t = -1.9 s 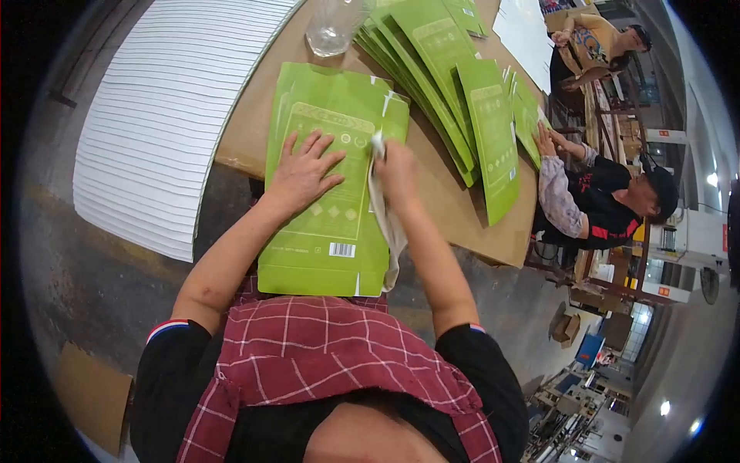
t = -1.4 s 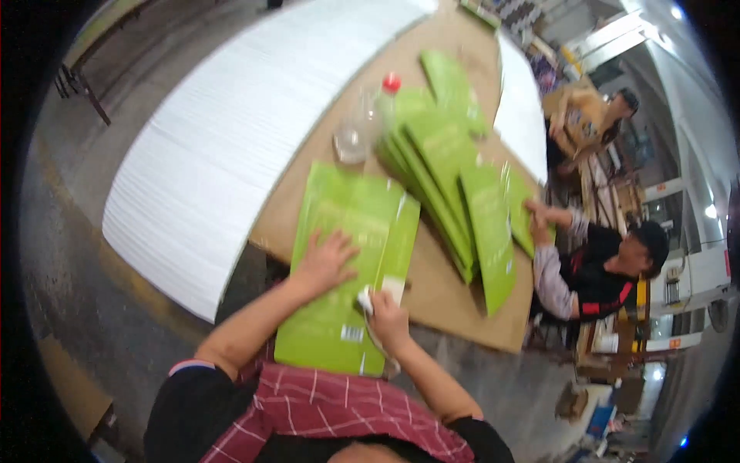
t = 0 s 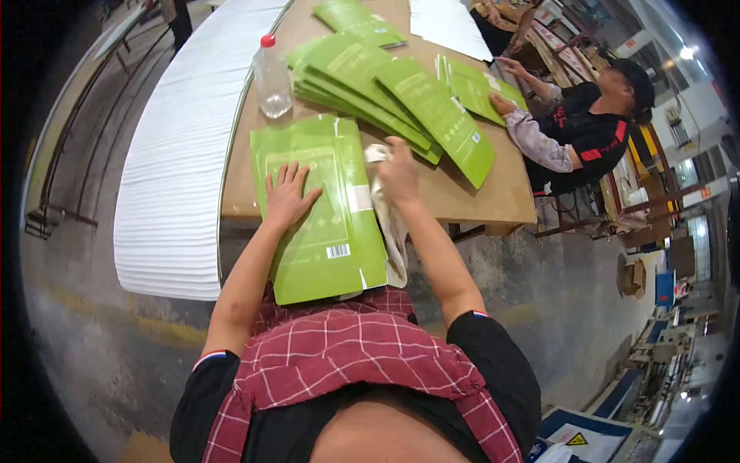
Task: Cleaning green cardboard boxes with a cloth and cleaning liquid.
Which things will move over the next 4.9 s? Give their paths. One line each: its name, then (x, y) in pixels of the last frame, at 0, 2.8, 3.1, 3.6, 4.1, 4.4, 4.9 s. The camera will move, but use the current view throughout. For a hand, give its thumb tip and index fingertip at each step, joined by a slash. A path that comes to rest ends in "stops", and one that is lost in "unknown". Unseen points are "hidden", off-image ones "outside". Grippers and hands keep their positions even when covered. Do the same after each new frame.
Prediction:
white cleaning cloth: (390, 220) (334, 152) (364, 184) (369, 184) (378, 187) (388, 180) (386, 185)
left hand: (318, 191)/(304, 166) (317, 185)/(310, 163) (318, 179)/(311, 158) (317, 179)/(310, 159) (318, 179)/(310, 159) (317, 179)/(309, 160) (340, 185)/(331, 166)
right hand: (382, 160)/(390, 139) (346, 152)/(349, 152) (345, 141)/(352, 142) (349, 145)/(355, 145) (351, 139)/(358, 137) (385, 142)/(384, 137) (362, 145)/(368, 143)

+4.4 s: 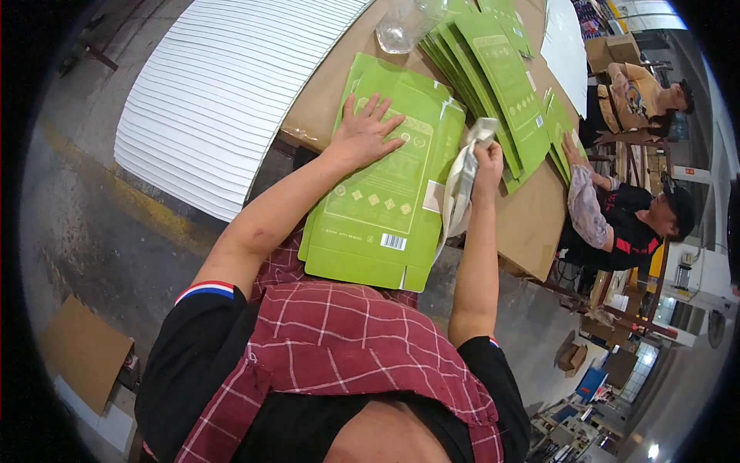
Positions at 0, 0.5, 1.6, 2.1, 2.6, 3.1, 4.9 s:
white cleaning cloth: (461, 179) (451, 178) (429, 138) (437, 183) (425, 157) (424, 213) (472, 197)
flat green cardboard box: (506, 87) (506, 87) (506, 87) (506, 87) (506, 87) (506, 87) (507, 67)
left hand: (400, 141)/(399, 115) (408, 153)/(408, 128) (390, 136)/(389, 111) (397, 138)/(396, 112) unknown
right hand: (481, 145)/(480, 139) (452, 129)/(457, 131) (438, 102)/(440, 99) (440, 141)/(442, 131) (433, 142)/(436, 141) (430, 194)/(429, 193) (528, 114)/(535, 103)

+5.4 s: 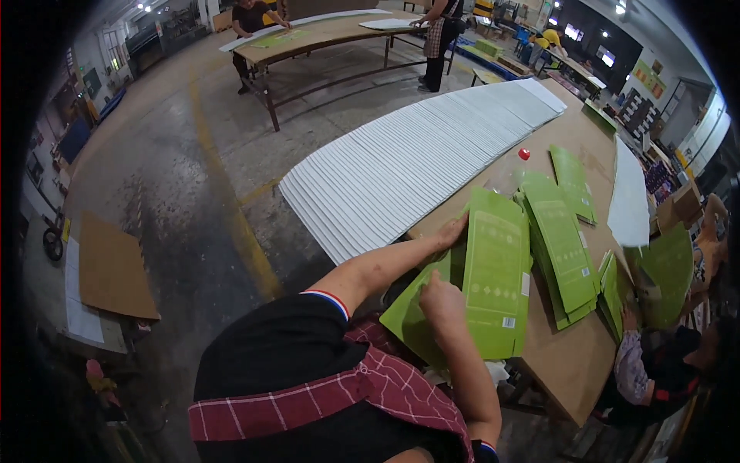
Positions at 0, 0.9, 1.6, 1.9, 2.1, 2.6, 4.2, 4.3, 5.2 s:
white cleaning cloth: (495, 373) (505, 365) (515, 386) (496, 395) (479, 377) (468, 394) (514, 352) (516, 344) (497, 315)
flat green cardboard box: (496, 273) (445, 295) (445, 295) hidden hidden hidden hidden hidden hidden
flat green cardboard box: (562, 241) (508, 283) (534, 280) (479, 276) (455, 286) (454, 304) (460, 289) stops
left hand: (466, 212)/(466, 229) (477, 286)/(477, 288) (507, 297)/(511, 297) (459, 229)/(464, 226) (444, 244)/(445, 242) (432, 275)/(426, 259) (473, 291)/(482, 269) (472, 291)/(482, 270) (478, 294)/(485, 275)
right hand: (432, 286)/(440, 274) (543, 317)/(559, 314) (576, 369)/(575, 361) (537, 382)/(541, 372) (510, 349)/(498, 347) (473, 344)/(476, 332) (545, 309)/(546, 309) (553, 297)/(554, 296) (503, 279)/(505, 280)

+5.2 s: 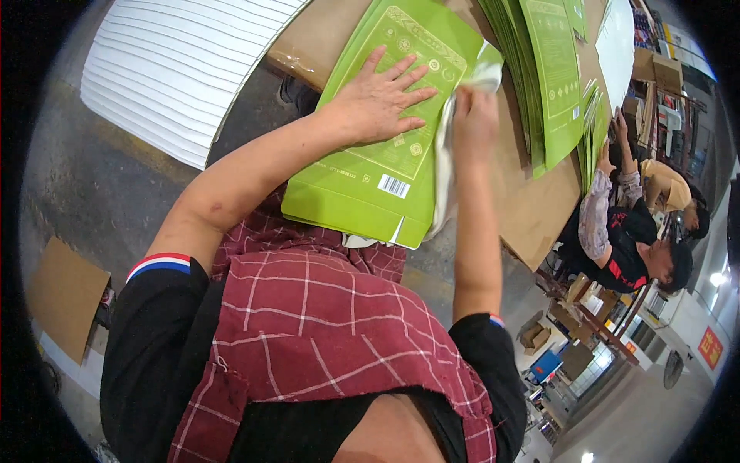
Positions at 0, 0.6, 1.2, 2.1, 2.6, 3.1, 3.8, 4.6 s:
white cleaning cloth: (449, 145) (453, 148) (457, 154) (468, 143) (463, 149) (457, 151) (445, 136) (449, 143)
right hand: (460, 92)/(463, 92) (463, 76)/(473, 78) (478, 131)/(486, 130) (466, 82)/(467, 78) (462, 95)/(466, 96) (454, 94)/(468, 76) (453, 99)/(452, 91) (449, 110)/(452, 111)

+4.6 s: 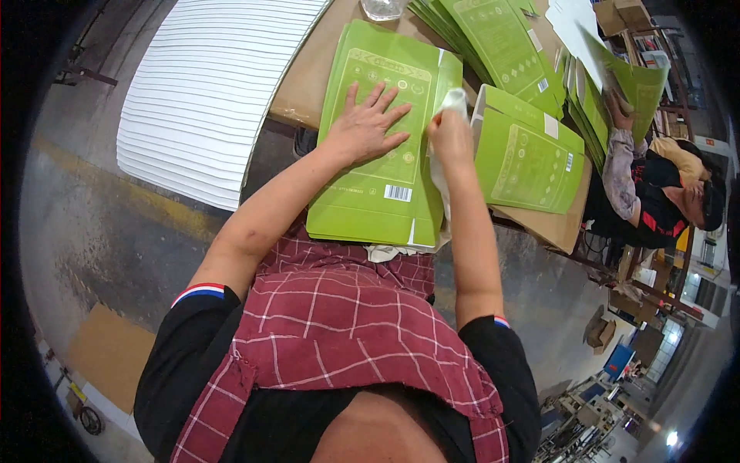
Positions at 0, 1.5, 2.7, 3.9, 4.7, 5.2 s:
white cleaning cloth: (443, 150) (445, 224) (484, 181) (438, 142) (444, 156) (451, 156)
flat green cardboard box: (528, 154) (528, 154) (383, 132) (372, 147) stops
left hand: (404, 134)/(404, 102) (441, 120)/(434, 93) (421, 83)/(428, 47) (399, 113)/(399, 82) (407, 112)/(405, 82) (408, 113)/(407, 84)
right hand: (432, 122)/(436, 122) (484, 195)/(470, 187) (541, 142)/(526, 137) (431, 153)/(435, 143) (428, 97)/(436, 92) (432, 86)/(434, 81)

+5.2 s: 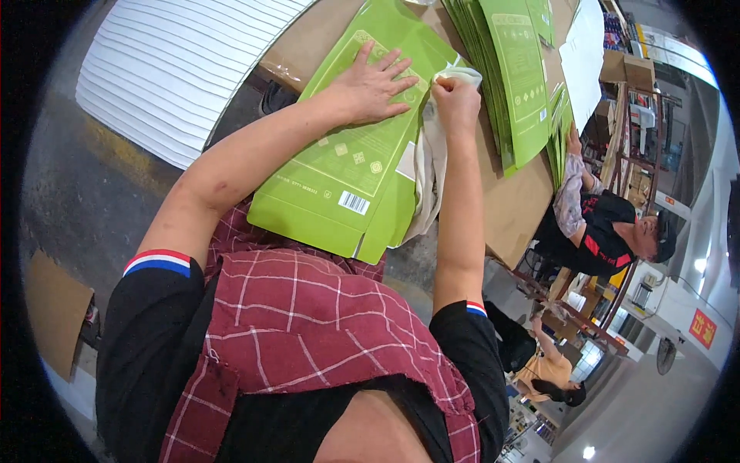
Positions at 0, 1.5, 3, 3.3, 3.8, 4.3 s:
white cleaning cloth: (431, 156) (462, 197) (450, 243) (443, 251) (458, 242) (449, 247)
clear bottle with red cap: hidden (534, 100) (547, 119) outside (536, 52) (536, 52)
left hand: (405, 104)/(412, 75) (481, 77)/(569, 75) (498, 124)/(552, 52) outside (495, 135)/(512, 106) (466, 241)/(465, 233)
right hand: (435, 84)/(438, 80) (499, 190)/(507, 180) (477, 269)/(481, 249) (478, 275)/(481, 256) (491, 249)/(494, 227) (464, 259)/(470, 233)

